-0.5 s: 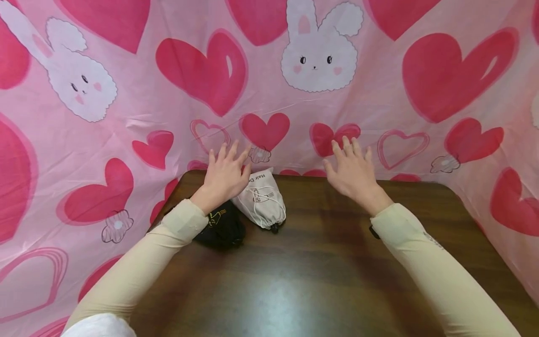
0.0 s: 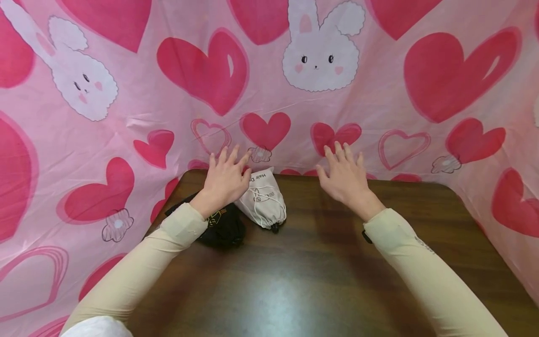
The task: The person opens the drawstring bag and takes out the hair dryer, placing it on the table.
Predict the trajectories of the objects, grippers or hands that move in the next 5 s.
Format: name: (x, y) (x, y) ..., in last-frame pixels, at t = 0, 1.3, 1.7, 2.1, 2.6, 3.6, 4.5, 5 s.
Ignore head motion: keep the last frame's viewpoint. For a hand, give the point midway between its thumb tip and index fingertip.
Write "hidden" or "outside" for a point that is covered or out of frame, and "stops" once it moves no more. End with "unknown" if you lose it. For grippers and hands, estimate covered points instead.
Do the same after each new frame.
left hand: (250, 161) (248, 182) (247, 195) (248, 204) (254, 220) (262, 228) stops
right hand: (323, 158) (308, 174) (304, 180) (300, 186) (296, 194) (287, 215) (284, 218) (282, 220)

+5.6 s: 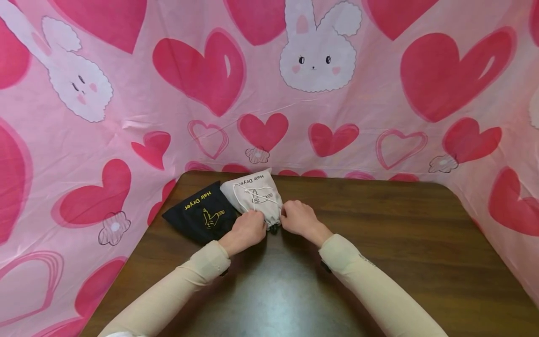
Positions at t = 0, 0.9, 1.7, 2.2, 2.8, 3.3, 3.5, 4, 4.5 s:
white drawstring hair dryer bag: (258, 198) (258, 198) (261, 198) (264, 198) (266, 200) (269, 200) (270, 201) stops
left hand: (263, 230) (264, 229) (270, 230) (274, 231) (278, 231) (282, 233) (284, 233) stops
right hand: (283, 220) (284, 220) (291, 222) (295, 222) (298, 224) (301, 224) (302, 225) stops

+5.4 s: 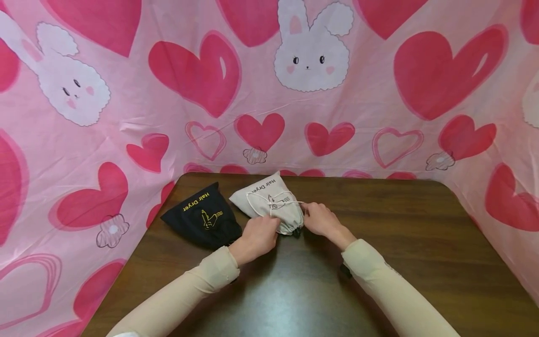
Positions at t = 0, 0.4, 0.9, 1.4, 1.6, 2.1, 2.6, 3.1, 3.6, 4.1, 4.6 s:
right hand: (304, 210) (311, 211) (306, 221) stops

